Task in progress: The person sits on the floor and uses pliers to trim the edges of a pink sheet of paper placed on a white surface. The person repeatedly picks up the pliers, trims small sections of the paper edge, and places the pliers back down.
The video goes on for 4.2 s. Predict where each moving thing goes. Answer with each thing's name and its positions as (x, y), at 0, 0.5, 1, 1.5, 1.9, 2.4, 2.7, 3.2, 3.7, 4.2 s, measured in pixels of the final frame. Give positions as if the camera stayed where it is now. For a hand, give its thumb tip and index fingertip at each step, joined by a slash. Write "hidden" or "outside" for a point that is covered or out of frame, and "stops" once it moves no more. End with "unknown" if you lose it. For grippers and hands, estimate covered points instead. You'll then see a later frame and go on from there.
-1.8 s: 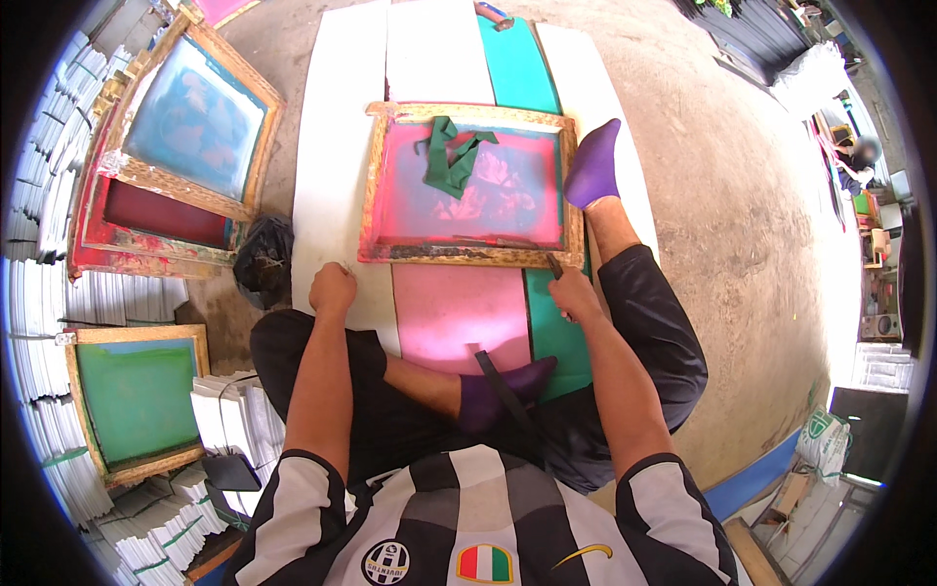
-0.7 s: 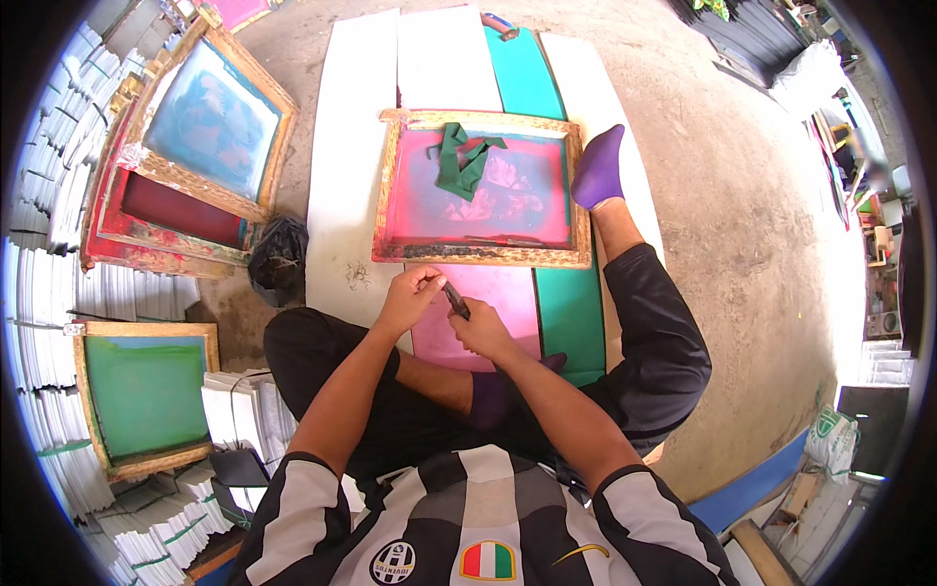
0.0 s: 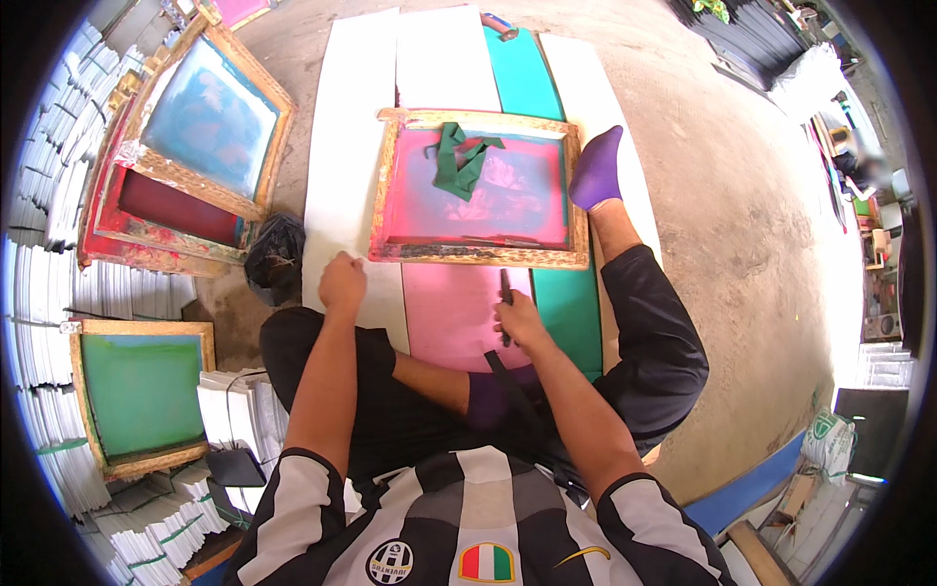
dark metal pliers: (507, 300) (551, 286) (550, 286) (553, 286) (551, 282) (551, 280) (549, 282) (549, 285) (476, 304) (448, 309)
right hand: (498, 305)/(500, 299) (546, 293)/(546, 292) (547, 292)/(547, 296) (547, 291)/(550, 295) (546, 289)/(546, 294) (547, 288)/(550, 298) (546, 289)/(549, 297) (538, 288)/(537, 295) (462, 311)/(466, 318) (439, 316)/(435, 316)

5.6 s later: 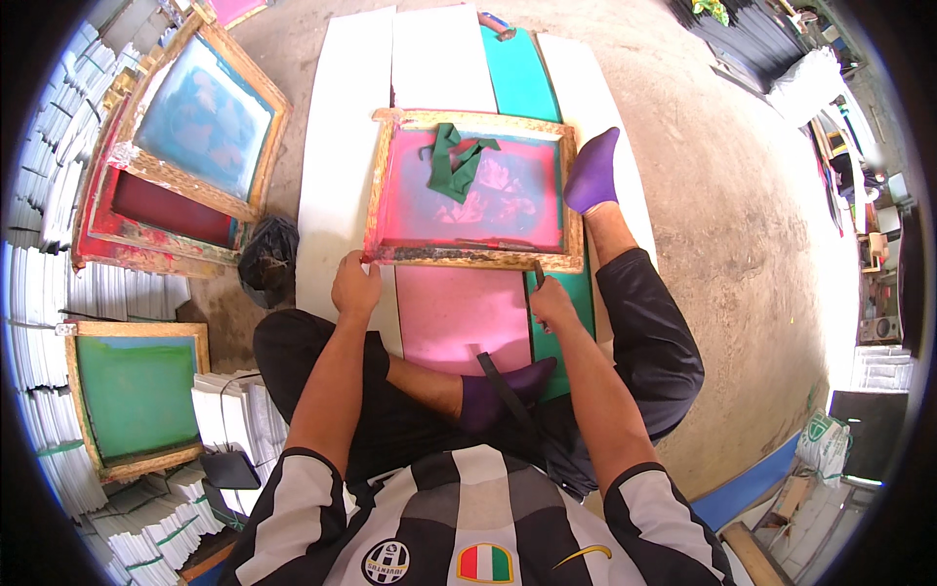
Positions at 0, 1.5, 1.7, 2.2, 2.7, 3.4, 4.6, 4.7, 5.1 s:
dark metal pliers: (540, 283) (452, 311) (457, 313) (537, 289) (542, 283) (552, 278) (450, 306) (447, 307) (430, 307)
left hand: (374, 264)/(361, 254) (436, 281)/(434, 279) (430, 276)/(428, 275) (347, 271)/(341, 276) (349, 277)/(335, 278) (372, 269)/(370, 259) (433, 276)/(436, 273) (433, 277)/(436, 274) (413, 270)/(418, 275)
right hand: (538, 296)/(540, 294) (440, 320)/(439, 317) (447, 314)/(444, 315) (524, 286)/(525, 289) (530, 283)/(532, 291) (545, 286)/(546, 290) (441, 321)/(440, 314) (437, 321)/(436, 314) (414, 307)/(413, 306)

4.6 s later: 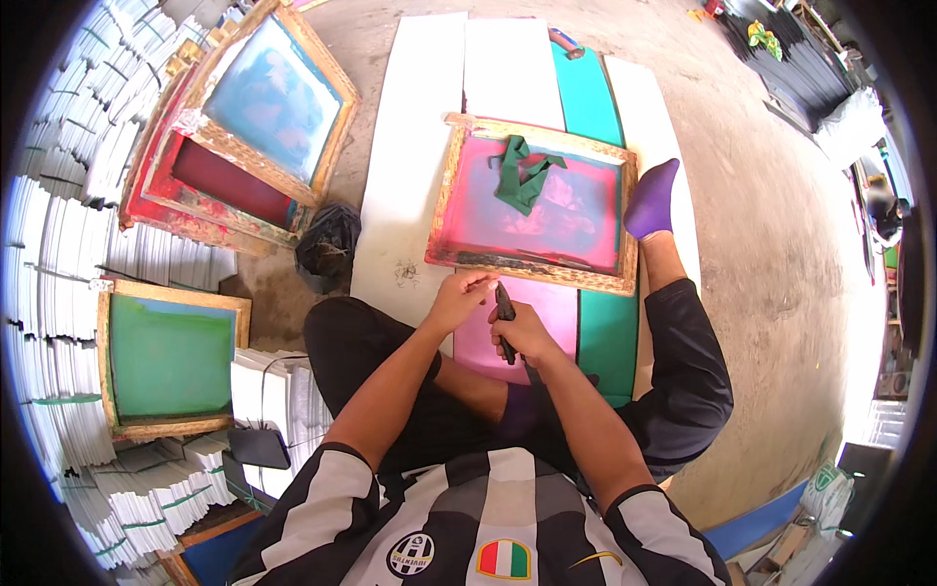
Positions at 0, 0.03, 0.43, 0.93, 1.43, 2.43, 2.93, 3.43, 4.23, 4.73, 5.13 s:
dark metal pliers: (505, 314) (502, 314) (485, 312) (532, 312) (591, 306) (608, 301) (596, 297) (522, 314) (479, 313) (553, 312) (585, 304)
left hand: (493, 282)/(495, 280) (492, 284)/(494, 281) (473, 274)/(477, 280) (406, 260)/(400, 266) (413, 263)/(406, 260) (428, 257)/(421, 257) (424, 257)/(417, 256) (495, 283)/(496, 275) (461, 271)/(462, 273) (391, 266)/(386, 270) (425, 266)/(420, 252)
right hand: (495, 326)/(494, 320) (491, 327)/(490, 320) (471, 310)/(468, 310) (520, 315)/(523, 314) (581, 310)/(582, 313) (604, 308)/(604, 310) (595, 306)/(596, 306) (514, 320)/(514, 324) (464, 314)/(463, 312) (539, 311)/(542, 307) (575, 306)/(576, 311)

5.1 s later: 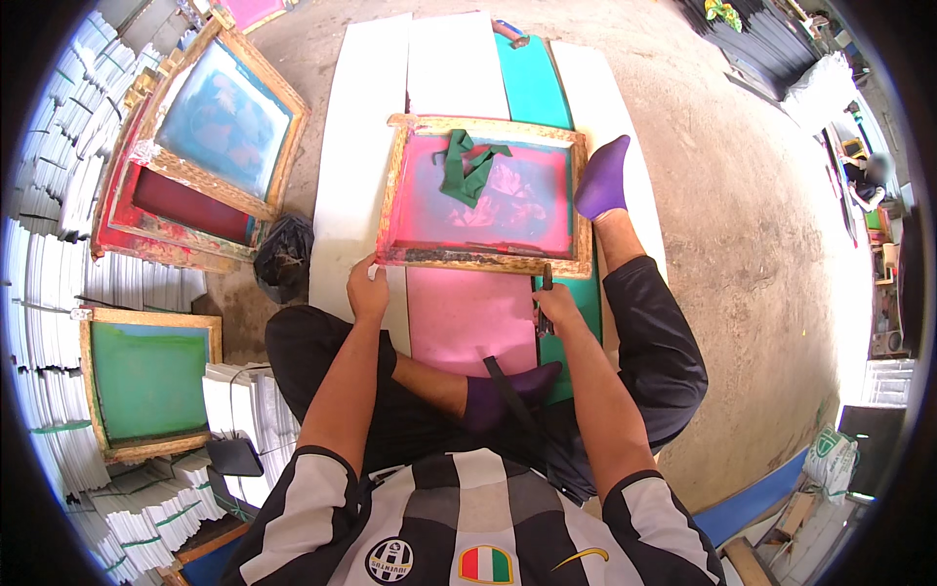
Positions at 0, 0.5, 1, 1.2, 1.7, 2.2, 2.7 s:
dark metal pliers: (546, 292) (549, 285) (549, 286) (546, 283) (547, 281) (480, 311) (453, 313)
left hand: (380, 267)/(374, 254) (382, 268)/(376, 255) (381, 270)/(375, 259) (379, 270)/(372, 258) (384, 268)/(376, 256) (445, 281)/(445, 275) (442, 279)/(443, 281)
right hand: (535, 294)/(537, 299) (538, 291)/(539, 294) (544, 298)/(543, 303) (544, 298)/(542, 302) (541, 290)/(543, 286) (472, 323)/(473, 323) (440, 322)/(441, 316)

